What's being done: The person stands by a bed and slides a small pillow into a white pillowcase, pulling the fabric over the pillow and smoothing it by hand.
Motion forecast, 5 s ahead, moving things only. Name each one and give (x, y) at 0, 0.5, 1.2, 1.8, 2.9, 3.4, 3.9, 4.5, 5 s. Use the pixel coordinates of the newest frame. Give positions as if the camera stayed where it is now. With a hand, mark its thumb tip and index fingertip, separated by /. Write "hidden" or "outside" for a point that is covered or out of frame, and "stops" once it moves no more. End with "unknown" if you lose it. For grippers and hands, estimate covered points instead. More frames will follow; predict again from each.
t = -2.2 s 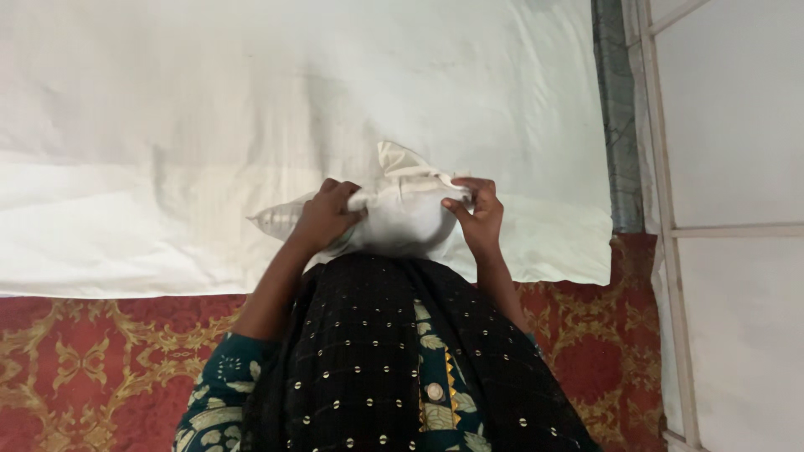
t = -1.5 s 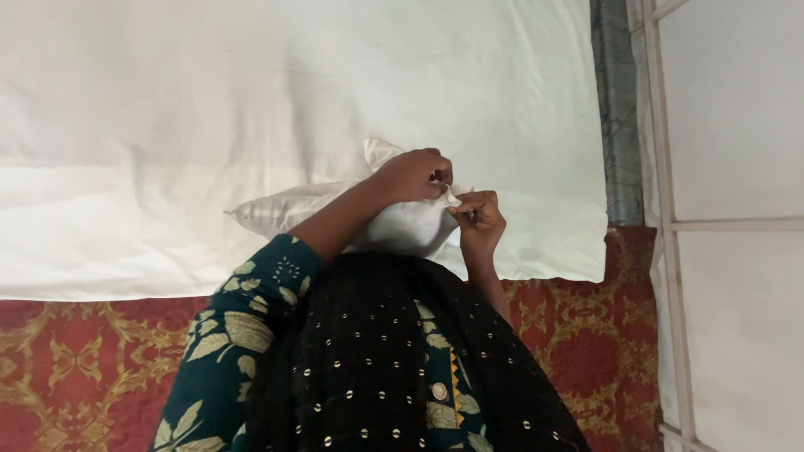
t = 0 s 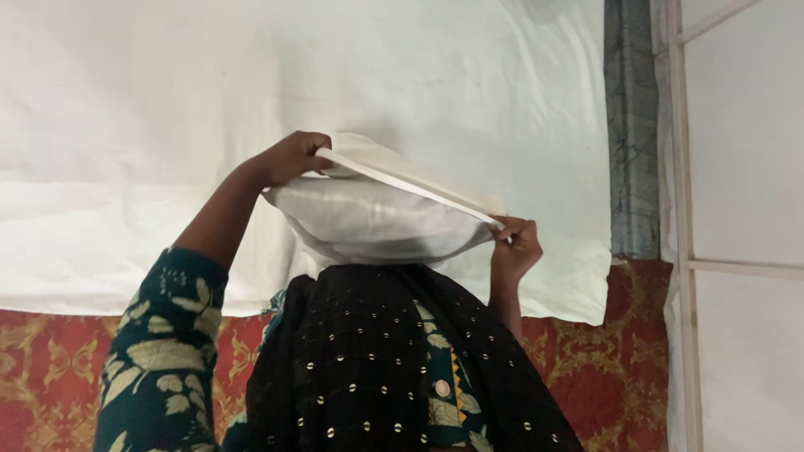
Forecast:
small greyish-white pillow: (377, 223) (376, 240) (390, 259) (393, 256) (363, 254) (374, 269) (299, 272) (303, 279) (325, 277)
white pillowcase: (402, 176) (395, 190) (387, 213) (400, 211) (401, 163) (355, 185) (343, 185) (339, 191) (339, 179)
left hand: (331, 168)/(327, 164) (301, 184)/(294, 184) (309, 259)/(303, 245) (319, 259)/(321, 247) (360, 194)/(346, 197) (365, 243)/(362, 235) (379, 285)/(387, 279) (405, 300)/(406, 292) (359, 209)/(343, 184)
right hand: (491, 224)/(503, 234) (504, 230)/(512, 234) (515, 226)/(519, 224) (498, 238)/(511, 225) (402, 241)/(414, 227) (397, 230)/(402, 206) (359, 227)/(374, 199) (360, 252)/(367, 225) (322, 242)/(338, 209)

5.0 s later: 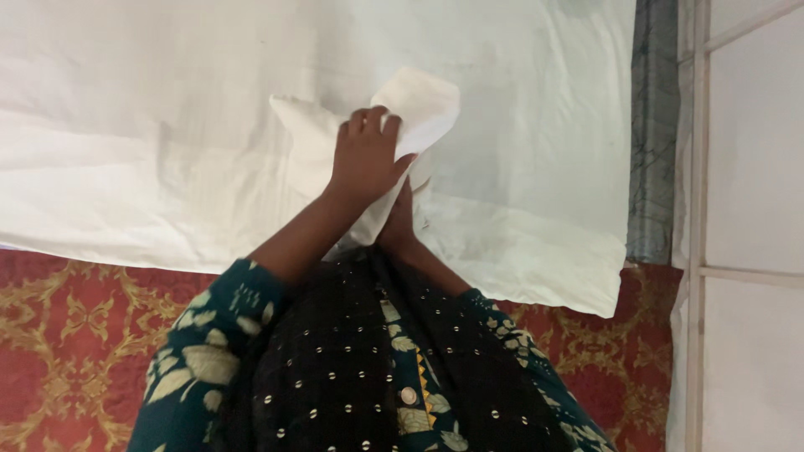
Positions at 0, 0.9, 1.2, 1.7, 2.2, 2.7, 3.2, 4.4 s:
small greyish-white pillow: (367, 226) (371, 236) (364, 228) (366, 226) (333, 198) (324, 214) (375, 236) (397, 215)
white pillowcase: (389, 132) (367, 166) (361, 168) (312, 147) (345, 133) (354, 157) (364, 139) (388, 140)
left hand: (407, 161)/(394, 135) (348, 221)/(347, 208) (338, 214)/(320, 170) (385, 165)/(387, 149) (420, 192)/(426, 172) (413, 248)/(423, 239) (384, 198)/(379, 170) (328, 177)/(324, 152)
right hand: (366, 193)/(382, 165) (417, 185)/(420, 147) (394, 203)/(404, 171) (386, 209)/(402, 182) (407, 206)/(429, 179) (423, 214)/(416, 208) (408, 207)/(420, 188) (461, 190)/(470, 178)

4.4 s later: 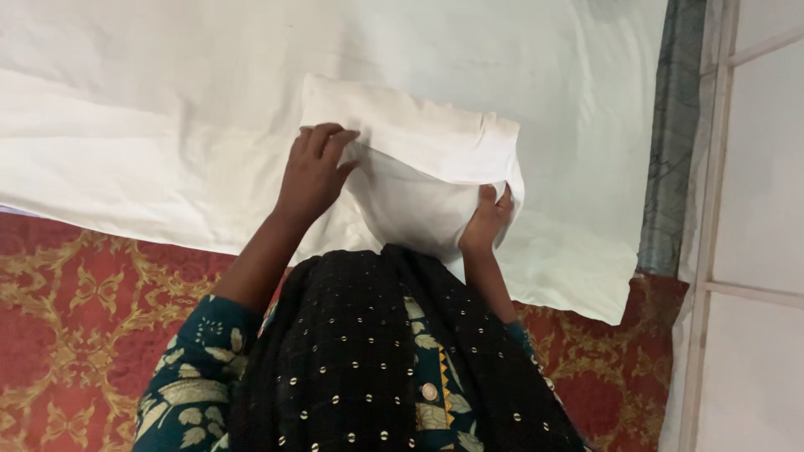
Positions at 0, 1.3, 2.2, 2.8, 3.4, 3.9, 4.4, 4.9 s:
small greyish-white pillow: (417, 207) (426, 220) (432, 234) (395, 181) (378, 164) (378, 164) (386, 165) (393, 169)
white pillowcase: (415, 132) (435, 144) (433, 159) (366, 108) (312, 106) (312, 106) (316, 100) (320, 109)
left hand: (361, 163)/(359, 138) (319, 163)/(304, 147) (336, 191)/(327, 171) (341, 212)/(342, 211) (347, 237)/(343, 241) (305, 192)/(298, 194) (301, 156)/(294, 144) (326, 157)/(327, 154)
right hand: (486, 186)/(495, 175) (535, 188)/(518, 167) (539, 191)/(513, 176) (453, 120)/(457, 116) (416, 187)/(412, 189) (387, 210)/(383, 214) (340, 178)/(325, 191) (341, 169)/(328, 174)

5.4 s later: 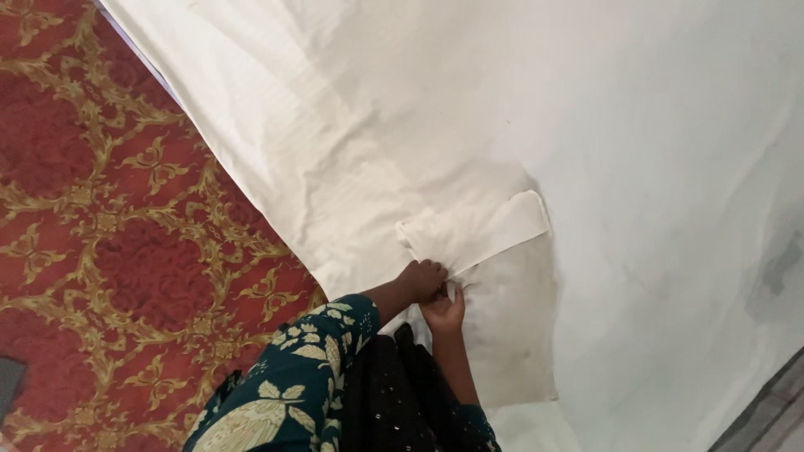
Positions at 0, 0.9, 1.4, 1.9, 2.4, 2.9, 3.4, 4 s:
small greyish-white pillow: (496, 308) (511, 312) (492, 288) (493, 299) (472, 314) (457, 329) (457, 338) (484, 341)
white pillowcase: (471, 229) (469, 236) (478, 225) (478, 231) (468, 231) (458, 239) (462, 248) (537, 291)
left hand: (436, 294)/(441, 278) (432, 300)/(448, 290) (478, 281)/(483, 269) (469, 286)/(468, 265) (539, 267)/(541, 236) (510, 275)/(513, 272) (514, 301)/(519, 296) (555, 407)/(560, 395)
right hand: (459, 284)/(443, 275) (493, 252)/(495, 261) (505, 282)/(504, 283) (521, 279)/(540, 277) (493, 309)/(515, 302) (471, 328)/(494, 313) (480, 317)/(502, 301) (546, 371)/(555, 366)

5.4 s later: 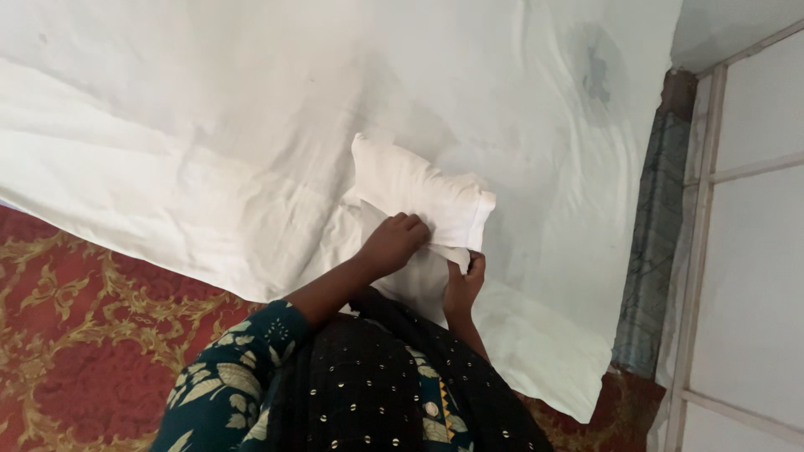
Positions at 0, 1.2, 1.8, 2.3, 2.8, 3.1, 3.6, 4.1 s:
small greyish-white pillow: (415, 274) (403, 292) (365, 285) (389, 282) (406, 272) (406, 281) (406, 286) (398, 287)
white pillowcase: (425, 195) (431, 233) (409, 243) (389, 202) (404, 186) (406, 190) stops
left hand: (420, 243)/(424, 235) (402, 187)/(404, 185) (407, 179)/(402, 175) (356, 226)/(352, 211) (412, 233)/(417, 223) (429, 241)/(429, 238) (449, 245)/(452, 230) (461, 250)/(463, 247)
right hand: (451, 256)/(463, 252) (420, 292)/(441, 265) (413, 293)/(430, 276) (415, 269)/(433, 254) (439, 257)/(461, 249) (438, 258)/(451, 249) (436, 256)/(448, 245) (422, 256)/(441, 236)

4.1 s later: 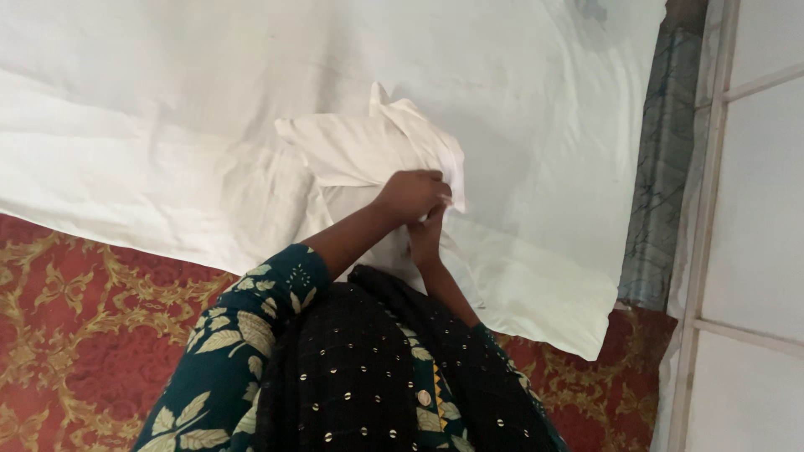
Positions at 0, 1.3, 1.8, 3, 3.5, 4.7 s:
small greyish-white pillow: (383, 249) (382, 253) (388, 256) (400, 243) (413, 243) (393, 205)
white pillowcase: (383, 148) (354, 152) (375, 161) (417, 165) (439, 149) (396, 127)
left hand: (441, 201)/(443, 199) (421, 179)/(423, 171) (438, 230)/(441, 222) (345, 201)/(353, 184) (349, 178)/(346, 144) (384, 179)/(380, 158)
right hand: (405, 213)/(423, 191) (396, 205)/(399, 201) (403, 202)/(409, 194) (459, 197)/(456, 193) (527, 192)/(518, 186) (392, 207)/(416, 184)

